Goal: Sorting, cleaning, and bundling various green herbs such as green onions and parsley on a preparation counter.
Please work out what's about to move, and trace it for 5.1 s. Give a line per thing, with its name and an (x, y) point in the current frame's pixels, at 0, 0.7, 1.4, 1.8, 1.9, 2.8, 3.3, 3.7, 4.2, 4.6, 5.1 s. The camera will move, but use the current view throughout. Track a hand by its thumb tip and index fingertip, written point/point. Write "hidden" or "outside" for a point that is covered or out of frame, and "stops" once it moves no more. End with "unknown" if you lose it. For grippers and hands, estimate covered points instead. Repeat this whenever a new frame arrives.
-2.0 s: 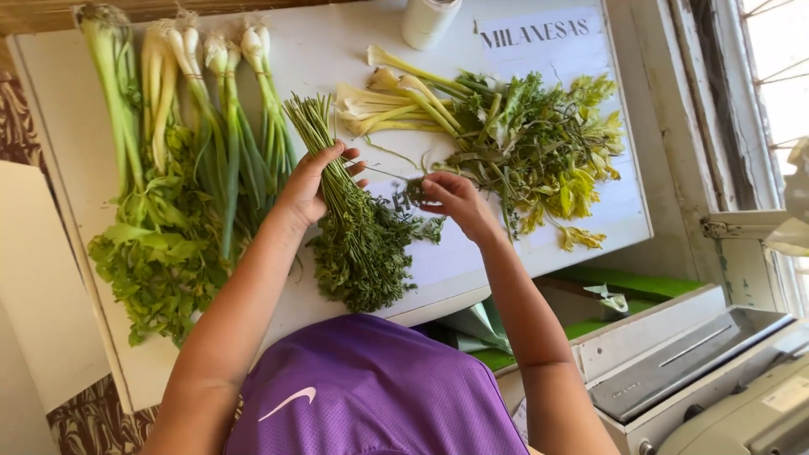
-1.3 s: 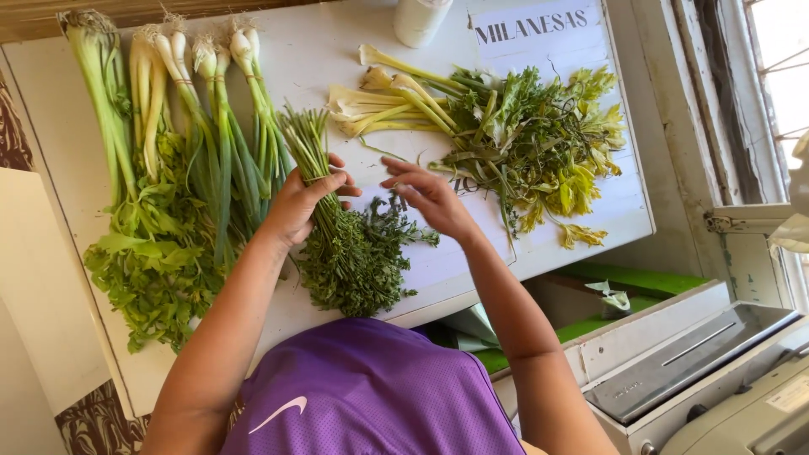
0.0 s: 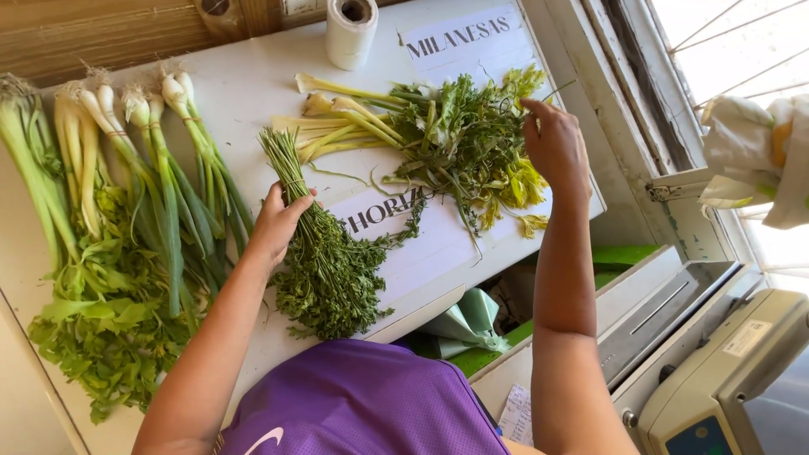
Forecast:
parsley bunch: (316, 240) (290, 227) (277, 256) (276, 252) (272, 252) (269, 251) (261, 250) (259, 250) (255, 249) (261, 251) (270, 251)
left hand: (311, 195)/(305, 184) (261, 197)/(273, 176) (275, 229)/(259, 202) (284, 220)/(268, 197) (286, 222)/(266, 199) (265, 219)/(258, 205) (256, 215)/(248, 205) (251, 221)/(241, 209) (251, 220)/(241, 210) (256, 220)/(245, 210) (269, 224)/(258, 213)
right hand: (527, 115)/(521, 101) (345, 222)/(338, 210) (348, 213)/(351, 211) (314, 225)/(311, 213) (324, 212)/(321, 205) (362, 186)/(363, 157) (289, 221)/(285, 203) (316, 177)/(315, 179) (449, 107)/(442, 111) (488, 90)/(499, 62) (300, 218)/(297, 207)

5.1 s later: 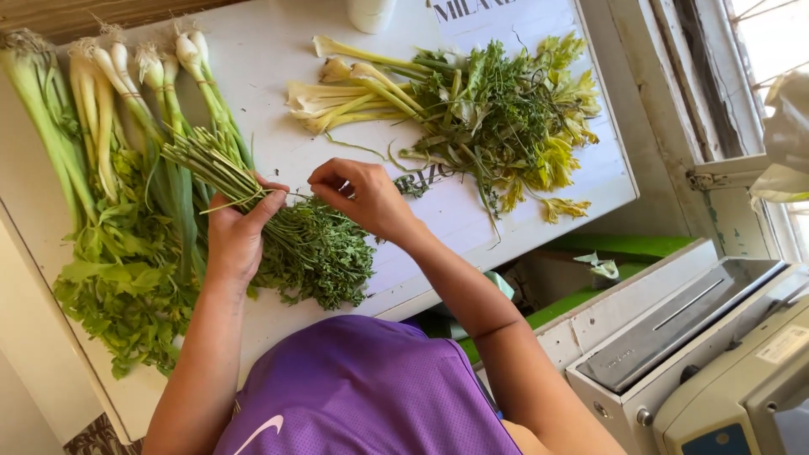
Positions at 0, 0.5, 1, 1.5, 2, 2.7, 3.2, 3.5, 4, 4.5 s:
parsley bunch: (281, 225) (294, 221) (253, 228) (189, 222) (300, 256) (334, 249) stops
long parsley sprig: hidden hidden (380, 198) (377, 196) (383, 159) (404, 146) (380, 116) (399, 142) (322, 168) (329, 199)
left hand: (281, 196)/(270, 184) (294, 192)/(286, 180) (222, 193)/(220, 177) (138, 208)/(142, 199) (261, 209)/(272, 199) (375, 181)/(364, 154) (376, 176)/(385, 182) (340, 171)/(345, 180) (304, 175)/(290, 181) (250, 217)/(261, 202)
right hand: (313, 192)/(311, 179) (344, 190)/(338, 182) (507, 104)/(520, 75) (406, 192)/(391, 175) (433, 146)/(427, 139) (465, 124)/(457, 123) (518, 108)/(514, 110) (508, 115)/(494, 115) (375, 178)/(371, 148) (287, 236)/(284, 232)

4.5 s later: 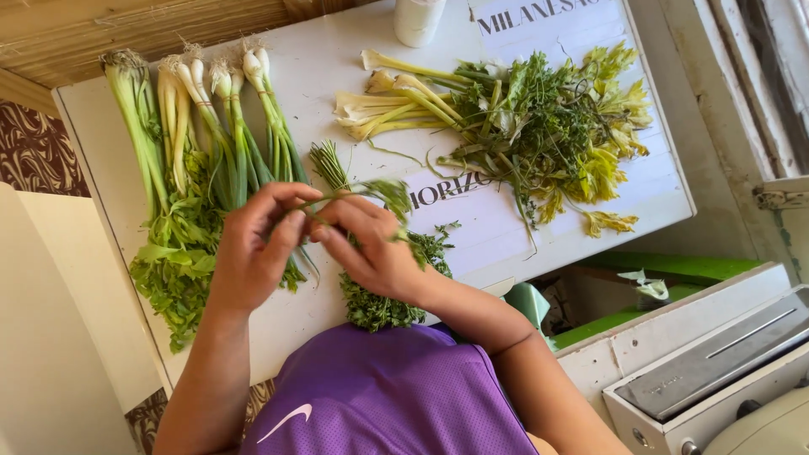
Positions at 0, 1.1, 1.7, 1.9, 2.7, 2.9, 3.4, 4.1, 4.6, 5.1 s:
parsley bunch: (369, 253) (369, 253) (355, 219) (327, 205) (197, 214) (197, 207) (186, 215) (184, 229) (193, 232) (172, 242)
rubber band: hidden hidden hidden (317, 183) (175, 186) (173, 192) (190, 212) (180, 219) (173, 225) hidden
left hand: (295, 211)/(306, 198) (340, 212)/(329, 199) (355, 205)/(352, 188) (331, 207)/(335, 188) (222, 207)/(213, 184) (226, 209)/(208, 182) (223, 214)/(213, 192) (215, 211)/(206, 203) (199, 212)/(202, 208) (175, 211)/(196, 212)
right hand: (325, 229)/(323, 226) (566, 120)/(582, 109) (386, 209)/(385, 203) (391, 196)/(392, 195) (503, 132)/(505, 125) (351, 233)/(347, 211) (355, 227)/(362, 216) (362, 209)/(356, 191) (429, 171)/(428, 167) (492, 137)/(500, 114)

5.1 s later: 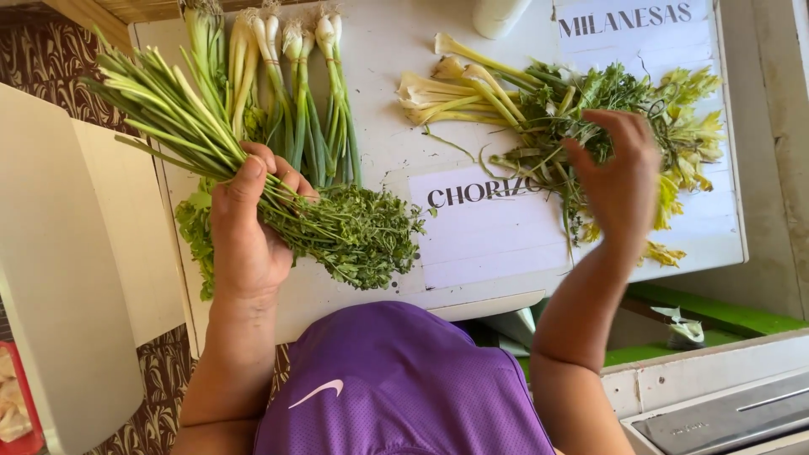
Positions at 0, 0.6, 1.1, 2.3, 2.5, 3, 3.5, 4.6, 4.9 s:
parsley bunch: (272, 192) (275, 187) (280, 182) (234, 191) (218, 196) (265, 197) (254, 205) (119, 201) (120, 269)
left hand: (252, 161)/(268, 166) (287, 172)/(288, 166) (257, 150)/(278, 154) (200, 163)/(233, 170) (171, 159)/(214, 185) (249, 184)/(275, 197) (264, 196)/(269, 181) (89, 183)/(134, 215) (76, 291)/(99, 286)
right hand: (566, 140)/(582, 117) (403, 210)/(409, 205) (512, 172)/(505, 172) (524, 168)/(525, 171) (696, 140)/(694, 139) (370, 242)/(365, 191) (366, 219)/(361, 202) (615, 165)/(651, 120) (414, 194)/(417, 154)

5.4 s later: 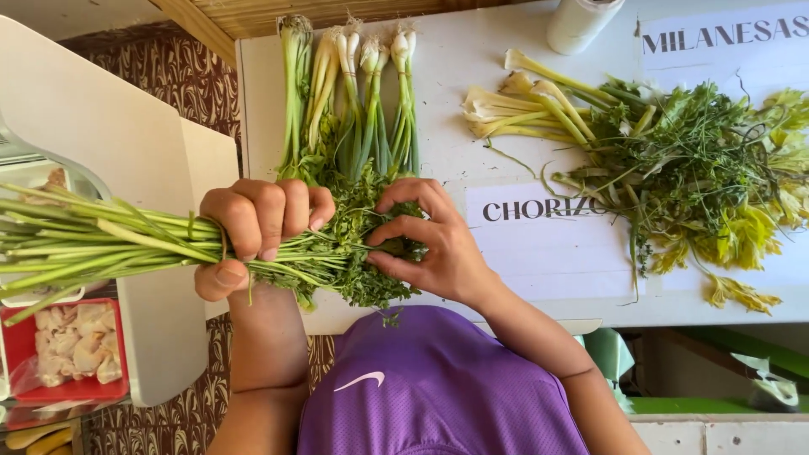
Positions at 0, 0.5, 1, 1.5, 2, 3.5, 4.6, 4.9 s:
parsley bunch: (227, 243) (305, 215) (338, 198) (306, 223) (271, 226) (257, 234) (247, 237) (289, 239)
rubber band: (222, 241) (308, 209) (334, 173) (286, 189) (253, 210) (198, 206) (227, 227) (297, 234)
left hand: (243, 272)/(245, 258) (332, 229)/(319, 217) (350, 195)/(352, 183) (302, 210)/(319, 134) (277, 243)/(269, 171) (219, 239)/(205, 185) (247, 258)/(238, 202) (319, 259)/(315, 207)
right hand: (373, 261)/(377, 241) (473, 215)/(482, 207) (530, 191)/(513, 185) (727, 134)/(720, 129) (436, 276)/(442, 251) unknown

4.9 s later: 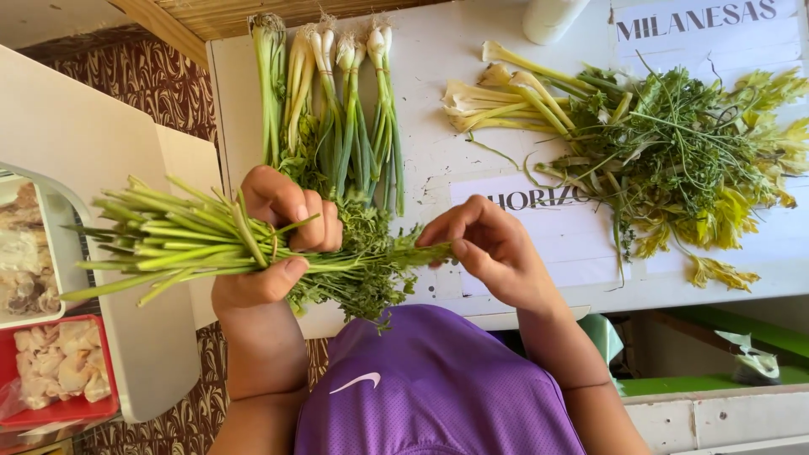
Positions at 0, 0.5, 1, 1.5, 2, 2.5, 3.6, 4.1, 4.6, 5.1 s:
parsley bunch: (265, 249) (255, 249) (277, 219) (388, 196) (400, 201) (393, 202) (438, 218) (461, 230) (478, 257) (532, 212)
rubber band: (273, 244) (256, 244) hidden hidden hidden hidden hidden (452, 215) (398, 208) (433, 185)
left hand: (298, 268)/(290, 215) (291, 262)/(269, 215) (274, 213)/(257, 199) (380, 165)/(380, 159) (394, 164)/(389, 153) (381, 155)/(379, 152) (447, 177)/(431, 175) (412, 185)/(428, 166) (394, 206)/(397, 181) (424, 188)/(424, 181)
right hand: (450, 251)/(453, 247) (471, 259)/(478, 248) (496, 241)/(502, 212) (502, 207)/(509, 198) (555, 200)/(550, 198) (709, 180)/(705, 173) (433, 244)/(481, 160) (451, 250)/(448, 223) (458, 265)/(466, 245) (546, 189)/(533, 189)

